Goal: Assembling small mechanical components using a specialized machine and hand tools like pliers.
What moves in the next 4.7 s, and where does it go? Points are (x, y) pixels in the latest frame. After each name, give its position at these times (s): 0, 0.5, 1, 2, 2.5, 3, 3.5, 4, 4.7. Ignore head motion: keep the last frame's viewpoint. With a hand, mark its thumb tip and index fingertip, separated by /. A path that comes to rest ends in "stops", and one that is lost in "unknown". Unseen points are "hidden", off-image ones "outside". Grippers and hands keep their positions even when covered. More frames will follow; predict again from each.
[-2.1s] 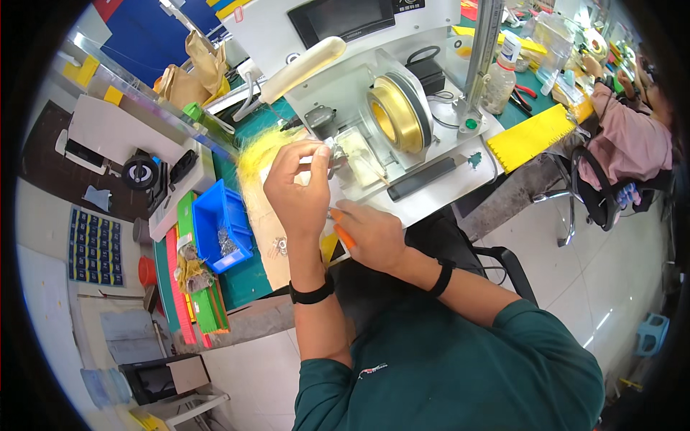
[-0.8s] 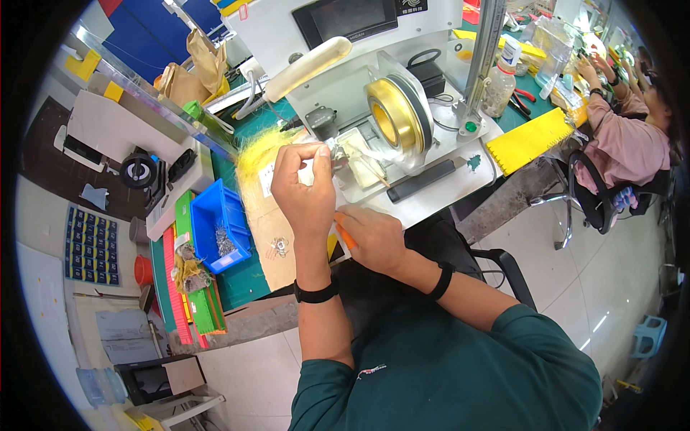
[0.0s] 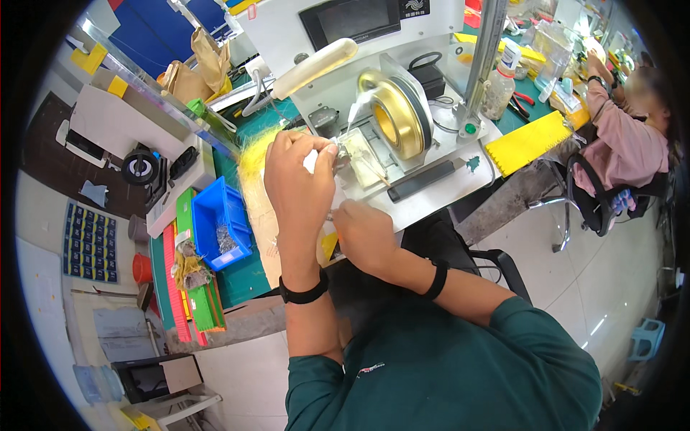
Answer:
gray metal thread snips: hidden (343, 220) (374, 181) (369, 165) (352, 200) (337, 231) stops
left hand: (327, 150)/(325, 147) (328, 144)/(323, 147) (335, 143)/(333, 149) (335, 146)/(333, 152) (278, 141)/(283, 143) (277, 144)/(261, 141) (307, 142)/(331, 178) (329, 140)/(319, 142) (337, 143)/(334, 140)
right hand: (343, 227)/(342, 223) (359, 231)/(359, 226) (374, 163)/(358, 174) (369, 152)/(356, 164) (348, 197)/(355, 199) (348, 190)/(357, 168) (355, 140)/(352, 141) (361, 145)/(354, 138) (359, 149)/(350, 143)

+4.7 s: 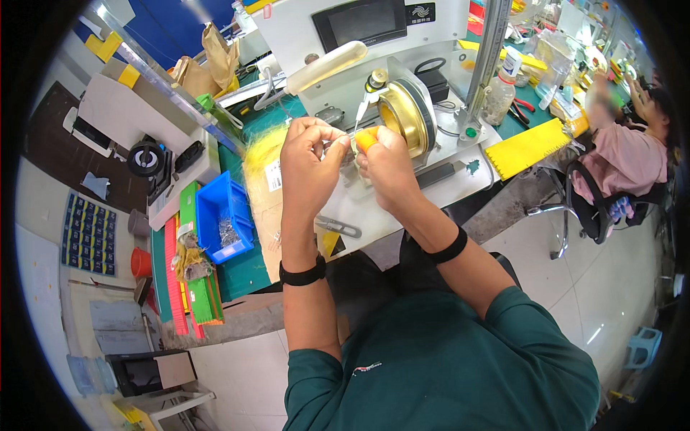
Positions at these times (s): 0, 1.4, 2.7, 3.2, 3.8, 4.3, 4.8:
small white glue bottle: (510, 65) (628, 112) (412, 133) (409, 133) (430, 135) (581, 73) (501, 62)
left hand: (343, 142)/(340, 139) (368, 167)/(369, 164) (366, 180)/(363, 180) (364, 181)/(361, 182) (365, 181)/(365, 178) (360, 179)/(360, 179) (361, 176)/(360, 179)
right hand: (364, 149)/(355, 143) (614, 98)/(621, 86) (381, 145)/(397, 130) (377, 144)/(396, 133) (393, 147)/(410, 128) (574, 69)/(569, 64) (496, 61)/(510, 73)

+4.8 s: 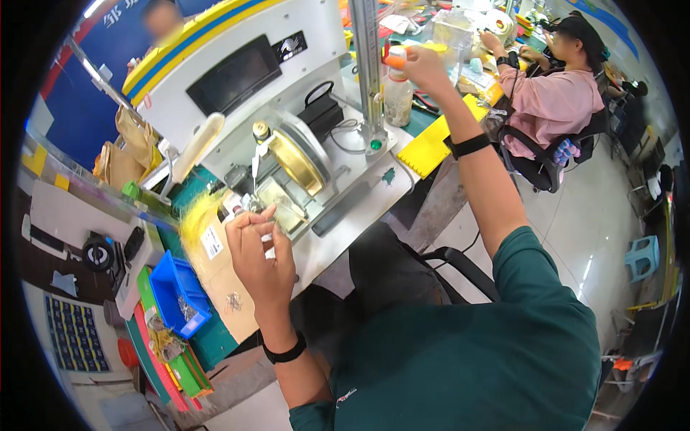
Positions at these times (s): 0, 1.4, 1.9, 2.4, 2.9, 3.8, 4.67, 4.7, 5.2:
long black lighter: (342, 211) (375, 131) (306, 157) (299, 169) (292, 184) (353, 203) stops
left hand: (275, 226)/(274, 229) (279, 224)/(277, 221) (282, 225)/(278, 224) (283, 226)/(278, 225) (284, 225)/(278, 224) (281, 177)/(276, 171) (275, 169)/(281, 167) (280, 168)/(291, 167) (253, 204)/(251, 207)
right hand: (387, 62)/(406, 68) (347, 154)/(347, 117) (278, 190)/(290, 155) (278, 206)/(286, 171) (284, 217)/(282, 186) (351, 173)/(349, 163) (345, 145)/(342, 136) (344, 150)/(339, 141) (384, 100)/(391, 82)

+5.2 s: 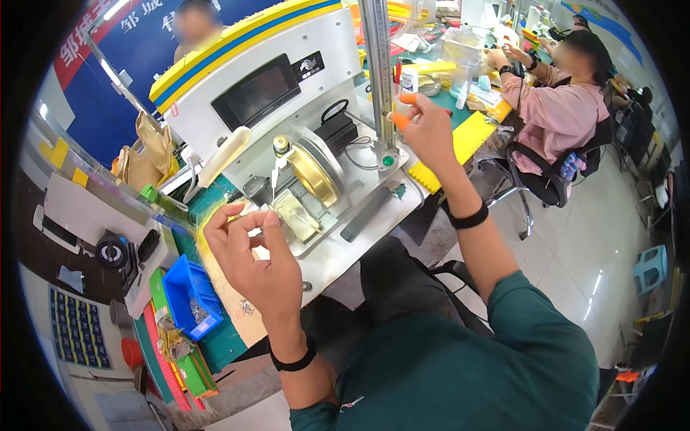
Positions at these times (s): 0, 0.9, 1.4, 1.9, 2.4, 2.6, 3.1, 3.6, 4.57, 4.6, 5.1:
left hand: (271, 213)/(270, 216) (272, 218)/(266, 215) (232, 241)/(257, 176) (310, 202)/(320, 213) (302, 203)/(313, 214) (296, 218)/(303, 226) (348, 247)/(346, 256) (349, 247)/(347, 259) (254, 268)/(251, 269) (257, 262)/(252, 261) (277, 193)/(274, 185)
right hand: (394, 119)/(401, 101) (307, 212)/(301, 192) (306, 212)/(302, 200) outside outside outside (401, 124)/(398, 127) (396, 128)/(390, 132) (327, 220)/(317, 214) (337, 192)/(327, 187) (304, 181)/(292, 178)

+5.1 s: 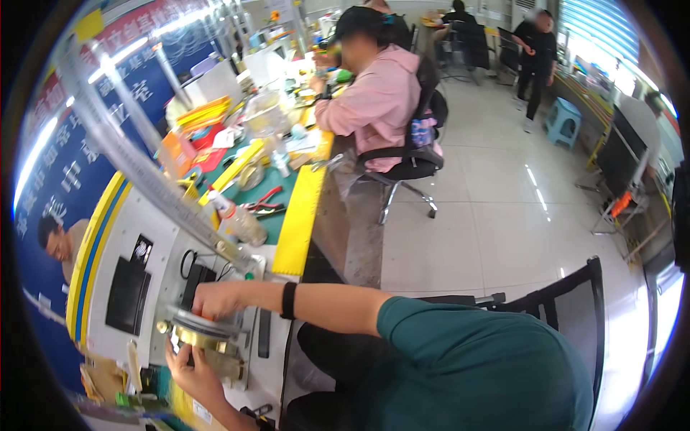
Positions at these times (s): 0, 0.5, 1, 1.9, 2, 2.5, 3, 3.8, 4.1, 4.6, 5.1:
left hand: (195, 348)/(190, 342) (188, 333)/(187, 337) (248, 419)/(245, 418) outside outside (250, 430)/outside (236, 429)/outside (199, 356)/(193, 358) (172, 367)/(168, 369) (195, 367)/(192, 369) (195, 368)/(192, 371)
right hand: (208, 325)/(199, 327) (208, 326)/(200, 326) (207, 299)/(195, 285) (256, 423)/(249, 427) (258, 421)/(251, 424) (253, 422)/(248, 424) (240, 415)/(239, 413) (208, 364)/(211, 363) (207, 356)/(207, 354) stops

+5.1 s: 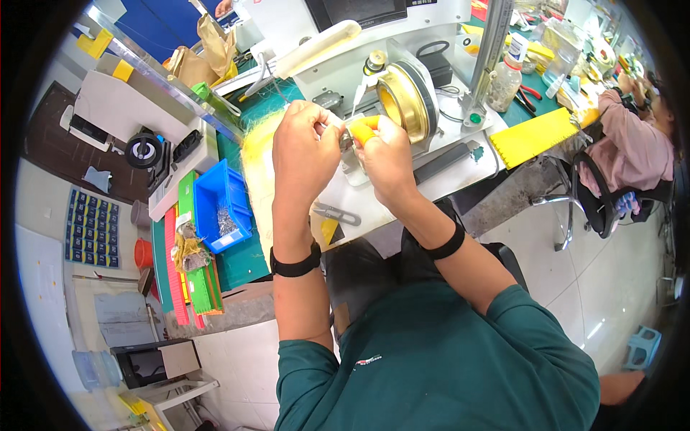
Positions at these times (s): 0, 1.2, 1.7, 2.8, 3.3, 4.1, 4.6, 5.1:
left hand: (335, 128)/(328, 128) (324, 151)/(339, 164) (320, 148)/(337, 165) (322, 146)/(320, 160) (309, 139)/(305, 153) (340, 121)/(343, 112) (340, 110)/(339, 112) (347, 113)/(346, 116)
right hand: (356, 132)/(352, 129) (352, 130)/(352, 131) (354, 161)/(357, 147) (379, 228)/(390, 200) (372, 188)/(374, 174) (348, 120)/(348, 121) (370, 134)/(368, 131) (361, 121)/(365, 116)

